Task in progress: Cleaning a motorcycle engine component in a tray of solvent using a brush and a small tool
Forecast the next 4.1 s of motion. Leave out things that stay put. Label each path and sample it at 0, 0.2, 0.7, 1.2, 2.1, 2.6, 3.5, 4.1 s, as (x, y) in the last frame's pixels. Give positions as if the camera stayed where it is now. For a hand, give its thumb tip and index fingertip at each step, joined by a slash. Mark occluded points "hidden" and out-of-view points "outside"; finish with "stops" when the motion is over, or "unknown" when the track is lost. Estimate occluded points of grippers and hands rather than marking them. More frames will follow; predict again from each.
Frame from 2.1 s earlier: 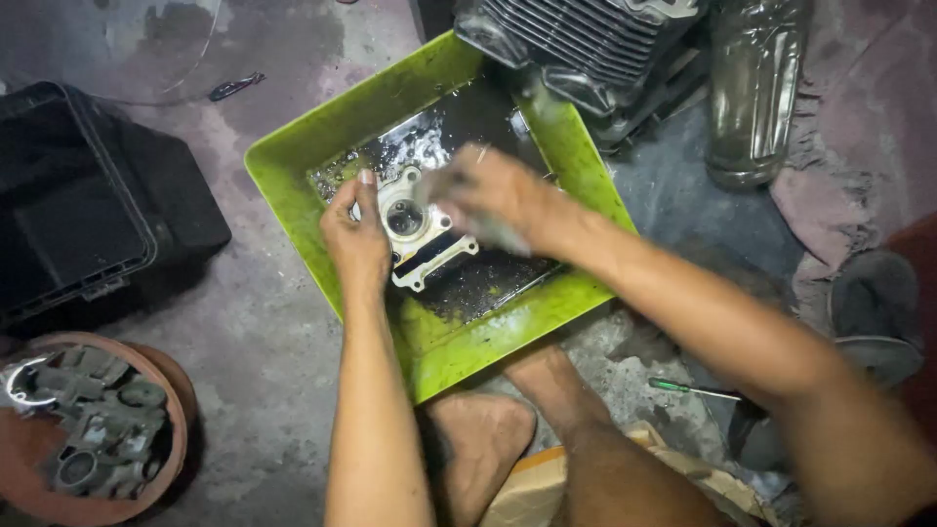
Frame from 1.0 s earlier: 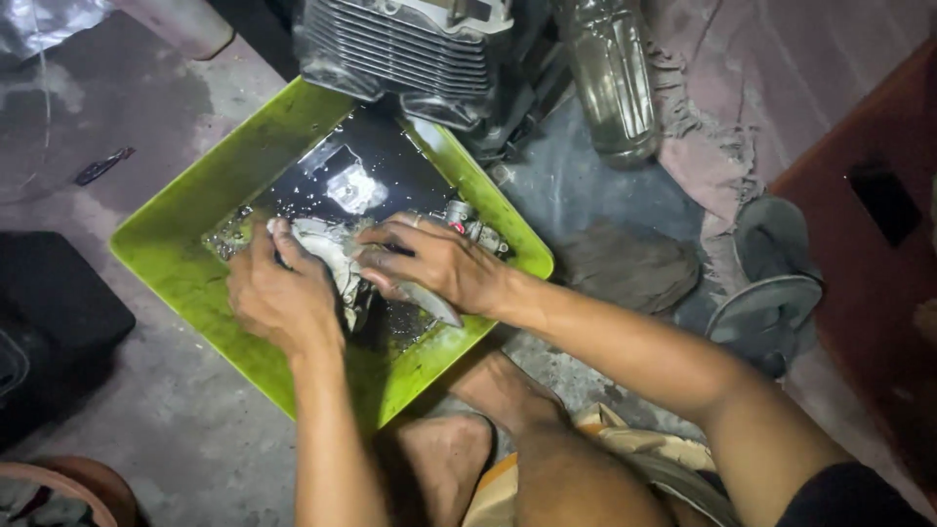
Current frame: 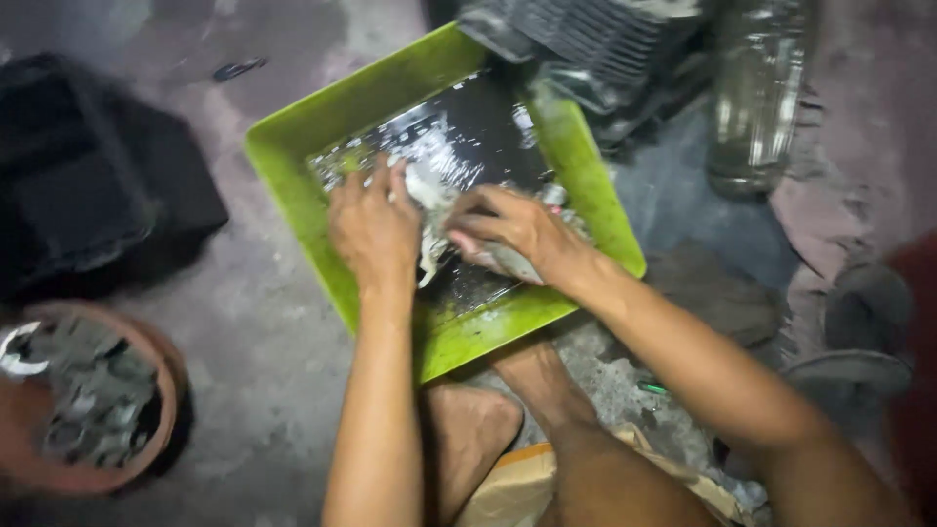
metal cylinder head: (425, 217) (433, 220) (436, 227) (426, 223) (442, 244) (456, 244) (409, 242) (405, 241)
paintbrush with yellow band: (495, 252) (510, 202) (488, 215) (486, 144) (555, 155) (565, 178) (470, 243) (466, 236)
left hand: (399, 167)/(382, 160) (401, 164)/(387, 158) (410, 169)/(395, 163) (481, 223)/(387, 175) (487, 281)/(408, 245) (506, 291)/(385, 221) (468, 273)/(363, 247) (464, 274)/(365, 252)
right hand: (454, 238)/(449, 231) (477, 213)/(467, 203) (456, 201)/(455, 191) (506, 145)/(479, 137) (486, 167)/(490, 156) (498, 190)/(510, 178) (465, 252)/(454, 229) (468, 246)/(463, 215)

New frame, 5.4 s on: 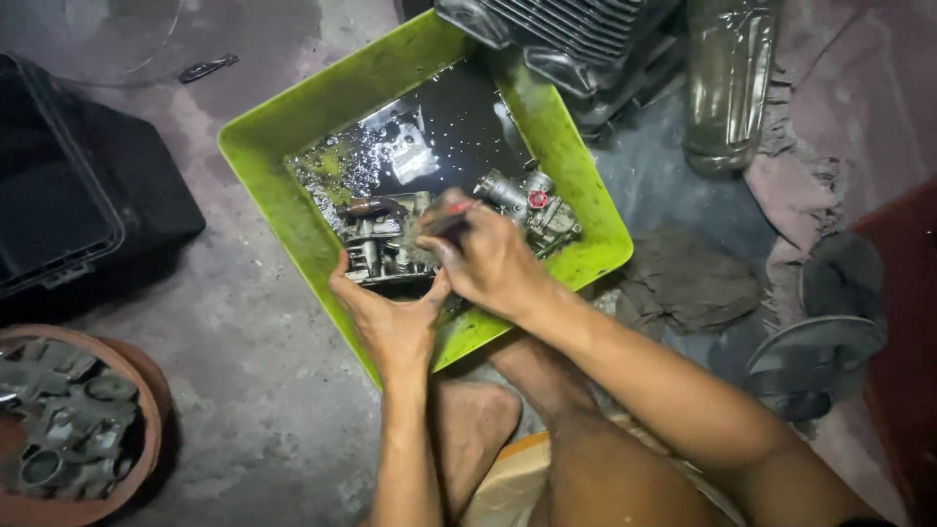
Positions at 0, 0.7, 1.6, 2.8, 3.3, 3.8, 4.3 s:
metal cylinder head: (389, 239) (389, 226) (363, 207) (373, 200) stops
paintbrush with yellow band: (444, 221) (454, 100) (428, 284) (443, 263) (425, 296) (418, 132) (418, 132)
left hand: (453, 272)/(347, 255) (416, 278)/(339, 200) (382, 256)/(308, 157) (369, 228)/(298, 181) (374, 225)/(301, 180) stops
right hand: (425, 237)/(430, 236) (464, 102)/(443, 96) (403, 265)/(404, 241) (419, 258)/(426, 253) (417, 288)/(408, 272) (498, 245)/(496, 239) (496, 262)/(504, 274)

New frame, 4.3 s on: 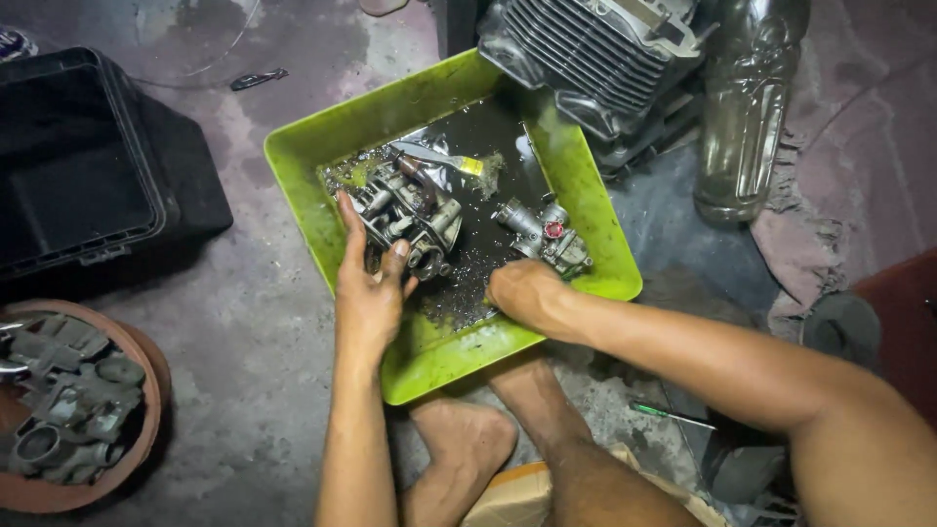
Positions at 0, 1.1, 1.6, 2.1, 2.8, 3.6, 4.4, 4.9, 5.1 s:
metal cylinder head: (406, 217) (407, 210) (413, 210) (417, 206) (417, 203) (412, 200) (413, 203) (423, 191) (427, 190)
green-handled screwdriver: hidden (467, 280) (442, 266) (450, 273) (450, 274) (448, 256) (450, 261) (473, 261) (469, 240)
left hand: (407, 236)/(336, 187) (363, 179)/(331, 191) (362, 175)/(358, 162) (362, 172)/(368, 162) (365, 174)/(373, 166) (362, 174)/(358, 162) (363, 172)/(363, 168) (372, 153)/(371, 145) (378, 152)/(373, 143)
right hand: (506, 287)/(513, 300) (472, 292)/(464, 277) (455, 293)/(461, 272) (468, 297)/(459, 286) (477, 307)/(456, 297) (476, 303)/(467, 292) (469, 287)/(451, 270) (489, 285)/(475, 276) (495, 272)/(474, 263)

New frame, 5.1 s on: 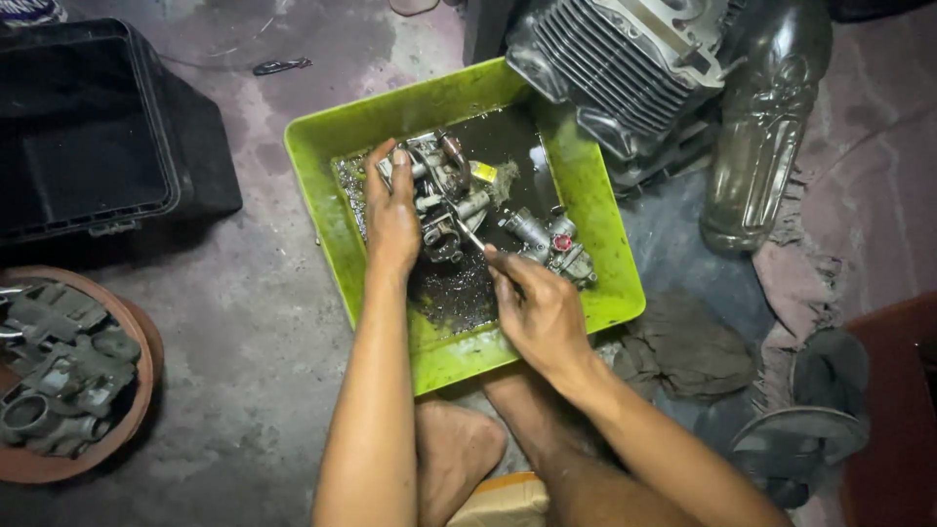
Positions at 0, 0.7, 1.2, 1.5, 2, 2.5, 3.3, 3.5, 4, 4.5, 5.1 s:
metal cylinder head: (442, 195) (437, 193) (440, 198) (440, 192) (446, 197) (475, 231) (459, 235) (466, 224) (465, 229) (442, 260) (446, 266)
green-handled screwdriver: (483, 249) (489, 262) (474, 247) (486, 248) (526, 229) (566, 275) (514, 237) (551, 272) (530, 251) (506, 298) (511, 294)
left hand: (399, 153)/(393, 143) (397, 151)/(388, 141) (406, 154)/(397, 144) (406, 155)/(400, 151) (409, 169)/(391, 182) (510, 288)/(378, 243) (492, 260)/(418, 204) (497, 270)/(423, 198) (499, 272)/(429, 203) (438, 329)/(420, 213) (431, 330)/(430, 220)
right hand: (504, 282)/(485, 271) (509, 307)/(498, 287) (499, 293)/(488, 280) (491, 267)/(488, 262) (534, 254)/(531, 241) (568, 291)/(563, 273) (521, 275)/(502, 254) (558, 291)/(543, 271) (545, 284)/(542, 278) (541, 329)/(536, 324) (553, 326)/(539, 322)

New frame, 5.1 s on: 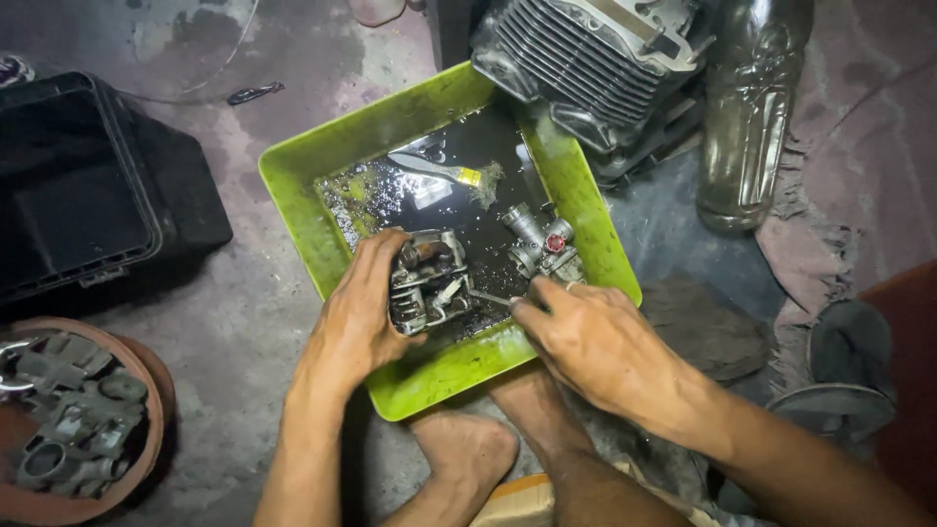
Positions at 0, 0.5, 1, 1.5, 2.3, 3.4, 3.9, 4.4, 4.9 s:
metal cylinder head: (429, 280) (428, 278) (435, 282) (453, 283) (450, 303) (441, 262) (442, 251) stops
green-handled screwdriver: (499, 300) (483, 312) (511, 288) (503, 291) (493, 326) (486, 272) (516, 269) (481, 268) (455, 268)
left hand: (422, 344)/(407, 236) (413, 339)/(408, 233) (423, 349)/(415, 243) (499, 319)/(413, 267) (483, 355)/(390, 280) (496, 292)/(343, 245) (493, 284)/(385, 227) (484, 291)/(394, 191) (477, 300)/(409, 194)
right hand: (544, 329)/(530, 326) (519, 335)/(508, 332) (540, 300)/(538, 291) (551, 293)/(551, 289) (540, 324)/(543, 326) (533, 264)/(528, 243) (540, 267)/(536, 246) (498, 269)/(500, 267) (484, 266)/(490, 271)

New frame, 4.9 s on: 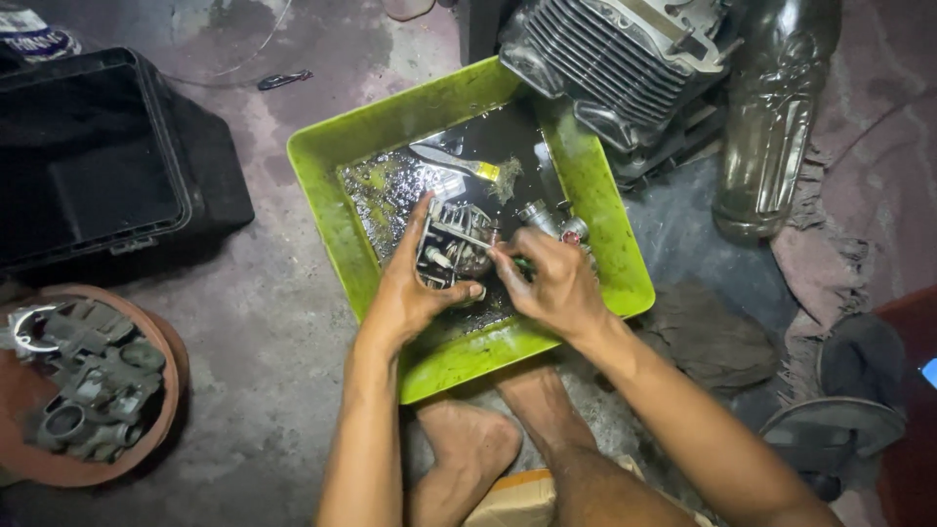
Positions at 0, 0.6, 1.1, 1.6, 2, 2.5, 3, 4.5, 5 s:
metal cylinder head: (457, 243) (454, 249) (453, 246) (452, 251) (452, 259) (446, 271) (444, 271) (450, 255) (447, 258)
paintbrush with yellow band: (468, 167) (468, 167) (468, 167) (468, 167) (468, 167) (456, 162) (498, 127) (530, 189) (510, 213)
green-handled screwdriver: (485, 246) (501, 239) (487, 243) (504, 229) (533, 189) (480, 238) stops
left hand: (493, 291)/(432, 184) (485, 297)/(435, 188) (478, 293)/(433, 185) (488, 299)/(436, 187) (487, 298)/(425, 200) (483, 294)/(389, 240) (501, 302)/(387, 244) (467, 299)/(378, 263) (455, 300)/(375, 258)
right hand: (501, 259)/(506, 264) (502, 253)/(512, 259) (477, 285)/(480, 277) (486, 239)/(515, 254) (536, 213)/(543, 233) (489, 201)/(479, 155) (511, 174)/(497, 144) (517, 206)/(534, 200) (497, 235)/(502, 226)

